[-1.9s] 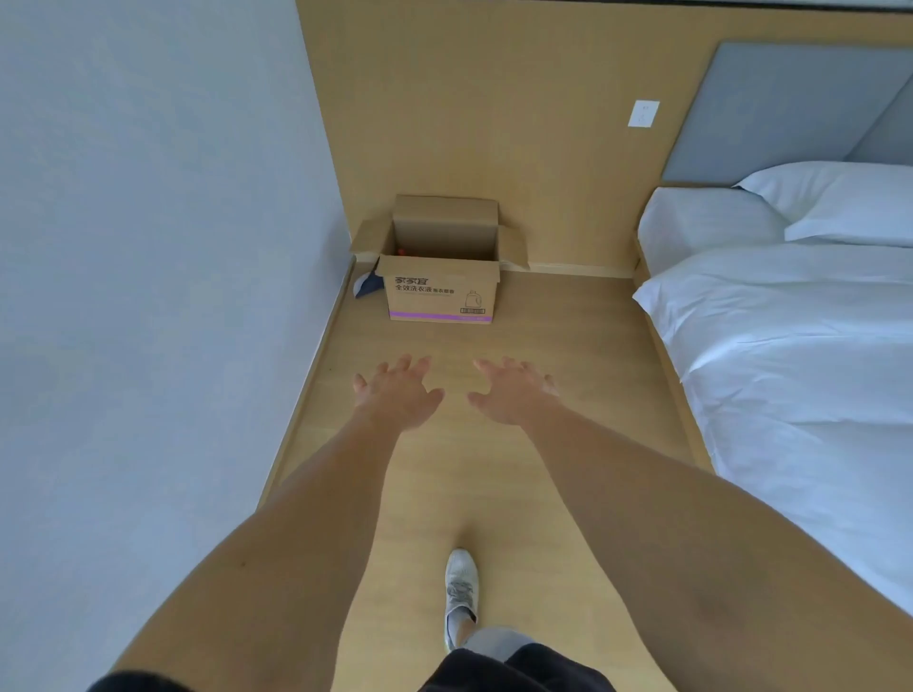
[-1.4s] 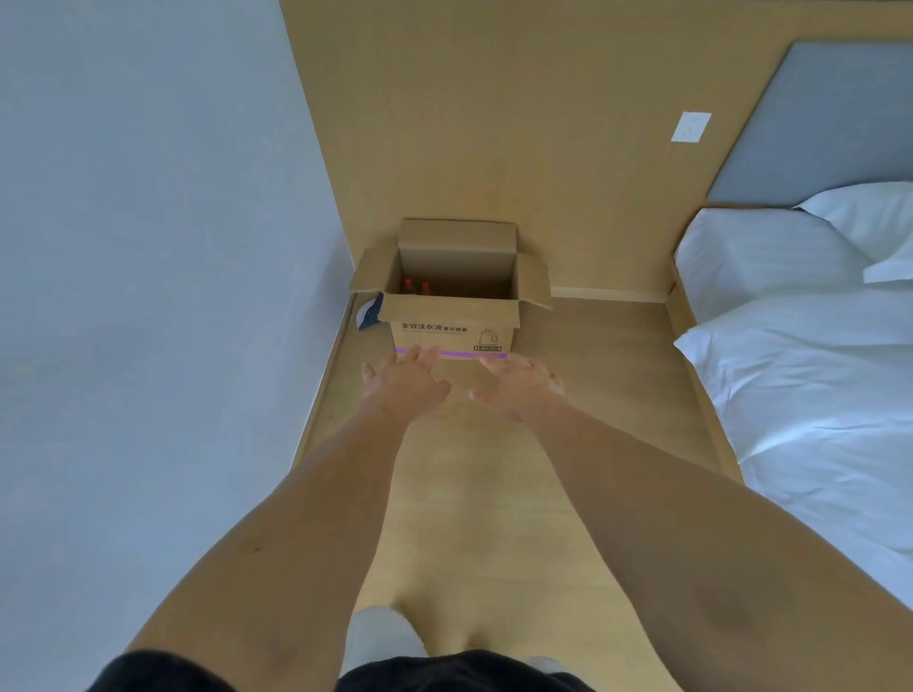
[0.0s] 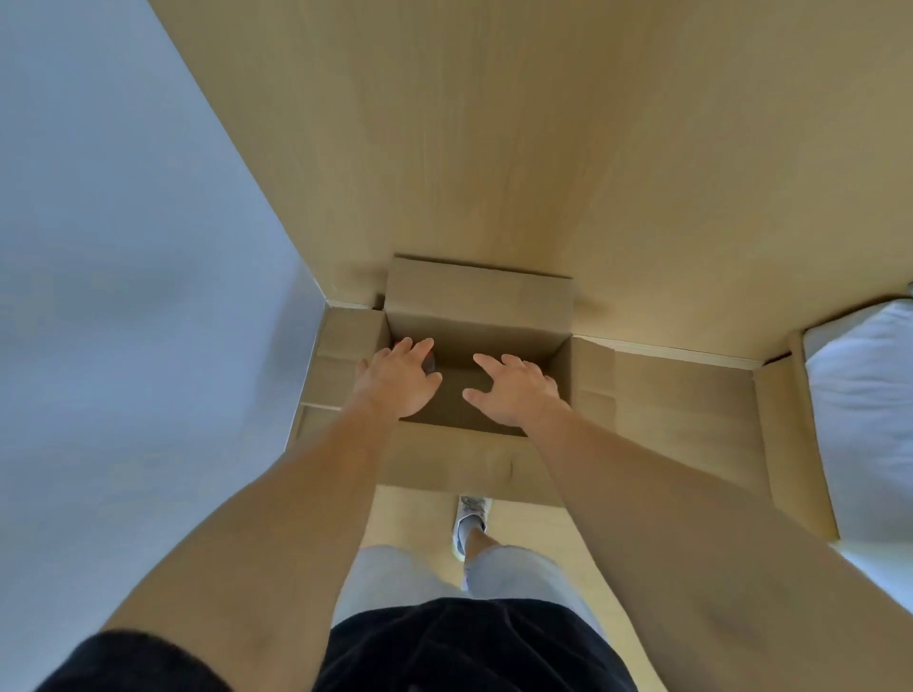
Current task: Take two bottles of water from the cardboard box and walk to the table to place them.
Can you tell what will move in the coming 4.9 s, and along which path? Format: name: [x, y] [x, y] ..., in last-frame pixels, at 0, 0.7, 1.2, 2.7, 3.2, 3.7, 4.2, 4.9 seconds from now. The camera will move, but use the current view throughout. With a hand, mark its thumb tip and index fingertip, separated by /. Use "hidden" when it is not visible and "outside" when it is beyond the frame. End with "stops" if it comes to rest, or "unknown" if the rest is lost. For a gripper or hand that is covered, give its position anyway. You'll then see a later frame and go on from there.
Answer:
water bottle with red cap and red-and-white label: [401, 354] [401, 354] [401, 354] [422, 365] [428, 371] [448, 363] [481, 316] [573, 260]
smaller water bottle with red cap and red label: [424, 358] [424, 358] [424, 358] [474, 379] [479, 377] [481, 357] [516, 321] [624, 272]
left hand: [438, 371]/[428, 336] [420, 365]/[406, 347] [414, 374]/[397, 360] [433, 367]/[415, 363] [439, 383]/[429, 368] [452, 368]/[455, 360] [484, 313]/[486, 312] [590, 272]/[575, 257]
right hand: [464, 388]/[478, 352] [447, 376]/[456, 359] [430, 375]/[445, 359] [468, 389]/[479, 379] [472, 388]/[482, 378] [476, 367]/[478, 358] [510, 322]/[506, 326] [614, 280]/[604, 284]

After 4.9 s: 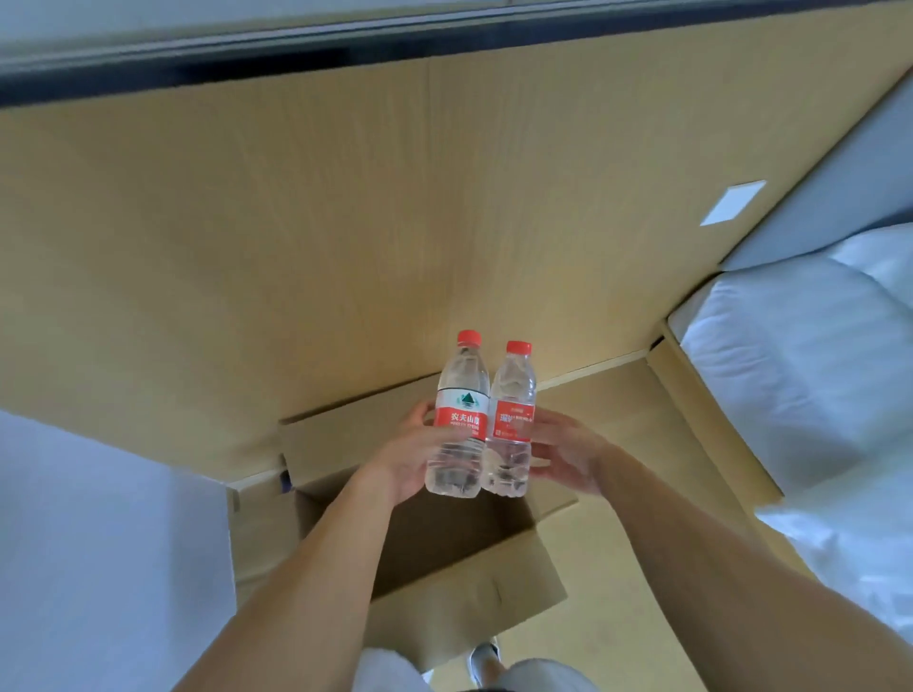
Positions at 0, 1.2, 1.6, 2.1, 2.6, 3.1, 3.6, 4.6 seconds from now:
water bottle with red cap and red-and-white label: [459, 418] outside outside hidden hidden hidden hidden hidden
smaller water bottle with red cap and red label: [511, 421] outside hidden hidden hidden hidden hidden hidden
left hand: [481, 441]/[460, 407] outside outside unknown
right hand: [505, 430]/[498, 422] outside outside unknown

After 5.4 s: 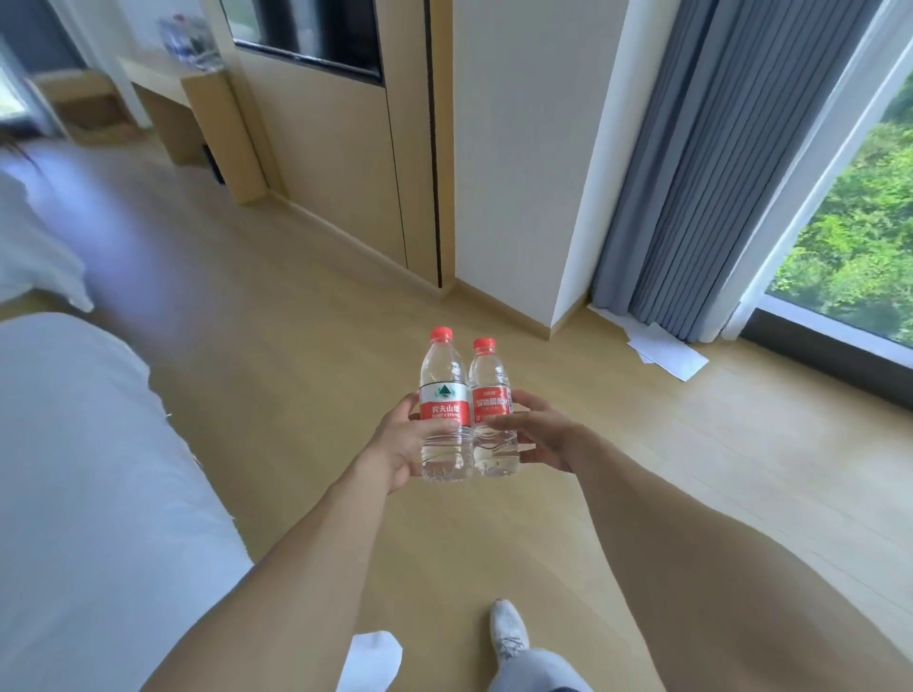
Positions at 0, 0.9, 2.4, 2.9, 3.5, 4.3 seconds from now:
water bottle with red cap and red-and-white label: [445, 407] [311, 262] [203, 167] [154, 149] [114, 139] [79, 105]
smaller water bottle with red cap and red label: [491, 408] [344, 255] [226, 163] [177, 146] [134, 134] [99, 101]
left hand: [461, 428]/[443, 396] [327, 271]/[306, 259] [214, 169]/[201, 169] [164, 153]/[155, 149] [121, 141]/[113, 140] [87, 105]/[77, 107]
right hand: [484, 426]/[484, 401] [342, 265]/[339, 256] [226, 167]/[225, 168] [173, 148]/[177, 151] [131, 136]/[134, 138] [97, 103]/[98, 104]

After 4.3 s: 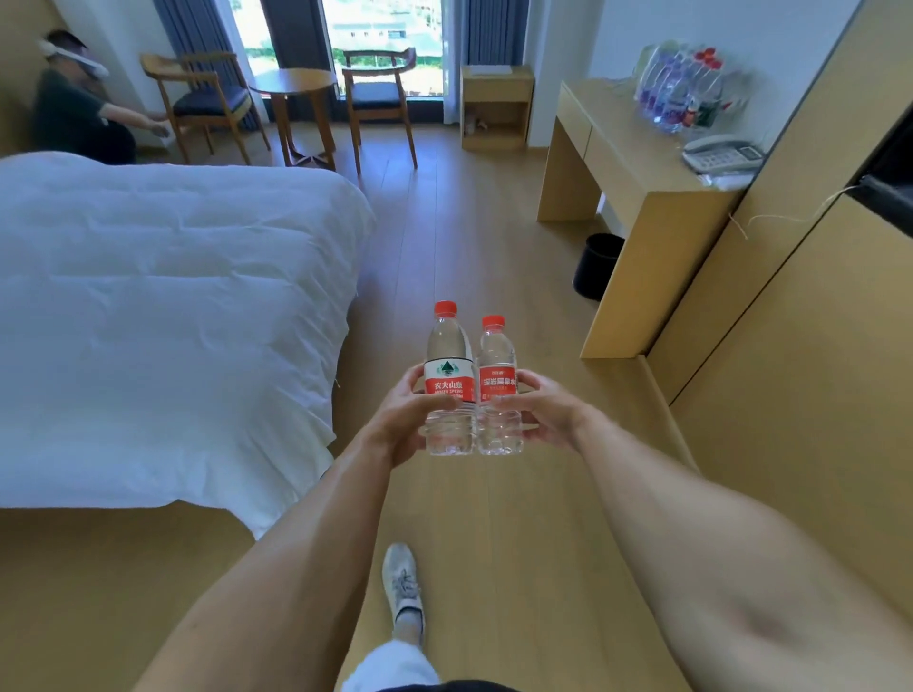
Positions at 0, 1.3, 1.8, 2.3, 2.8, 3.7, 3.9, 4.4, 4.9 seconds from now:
water bottle with red cap and red-and-white label: [449, 381] [415, 183] [445, 149] [473, 116] [516, 97] [633, 92] [646, 93] [653, 106] [654, 114]
smaller water bottle with red cap and red label: [498, 387] [440, 192] [465, 158] [490, 125] [530, 104] [639, 98] [651, 99] [659, 110] [659, 121]
left hand: [462, 406]/[444, 370] [418, 190]/[416, 183] [447, 154]/[445, 149] [471, 121]/[476, 116] [518, 93]/[520, 99] [628, 94]/[638, 94] [636, 97]/[651, 95] [644, 111]/[660, 105] [645, 119]/[662, 113]
right hand: [489, 411]/[492, 381] [432, 196]/[438, 195] [459, 161]/[463, 162] [482, 125]/[489, 128] [523, 104]/[528, 107] [626, 100]/[646, 99] [636, 101]/[658, 100] [644, 116]/[667, 106] [645, 124]/[666, 119]

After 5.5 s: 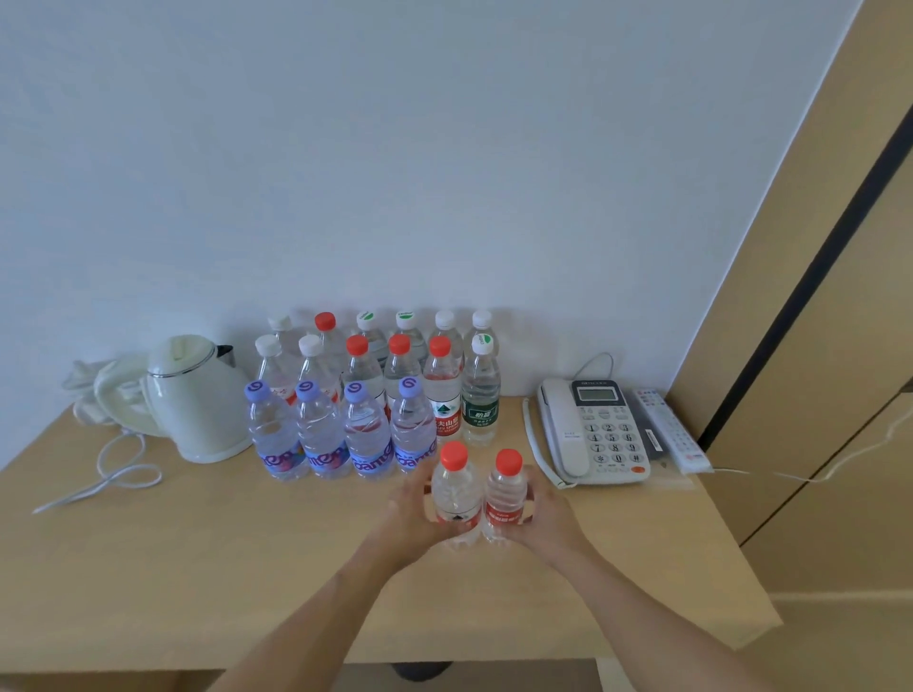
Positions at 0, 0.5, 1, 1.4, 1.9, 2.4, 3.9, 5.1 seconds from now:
water bottle with red cap and red-and-white label: [456, 494] [457, 497] [463, 469] [457, 434] [454, 433] [454, 431] [455, 432] [450, 437]
smaller water bottle with red cap and red label: [505, 497] [503, 502] [507, 500] [507, 500] [511, 492] [503, 445] [494, 435] [493, 434]
left hand: [472, 526]/[457, 468] [460, 476]/[457, 443] [468, 444]/[463, 419] [456, 403]/[459, 388] [453, 402]/[456, 378] [452, 394]/[452, 379] [454, 391]/[452, 376] [450, 393]/[444, 371]
right hand: [488, 530]/[503, 483] [497, 494]/[502, 455] [499, 495]/[507, 456] [505, 496]/[512, 461] [508, 488]/[519, 458] [501, 441]/[509, 409] [492, 423]/[501, 399] [494, 421]/[502, 397]

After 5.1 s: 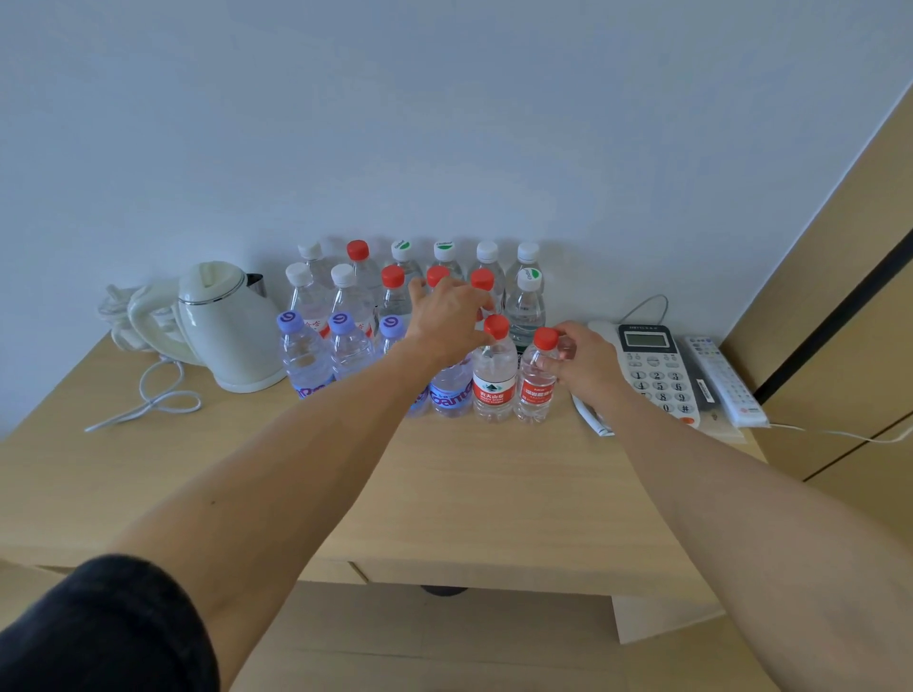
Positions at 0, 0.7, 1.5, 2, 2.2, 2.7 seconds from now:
left hand: [493, 332]/[486, 308] [395, 321]/[393, 291] [383, 327]/[390, 318] [384, 332]/[386, 297] [354, 331]/[358, 299] [336, 324]/[350, 314]
right hand: [538, 364]/[548, 338] [518, 333]/[527, 308] [450, 323]/[445, 318] [450, 327]/[444, 314] [447, 328]/[442, 307] [458, 329]/[459, 309]

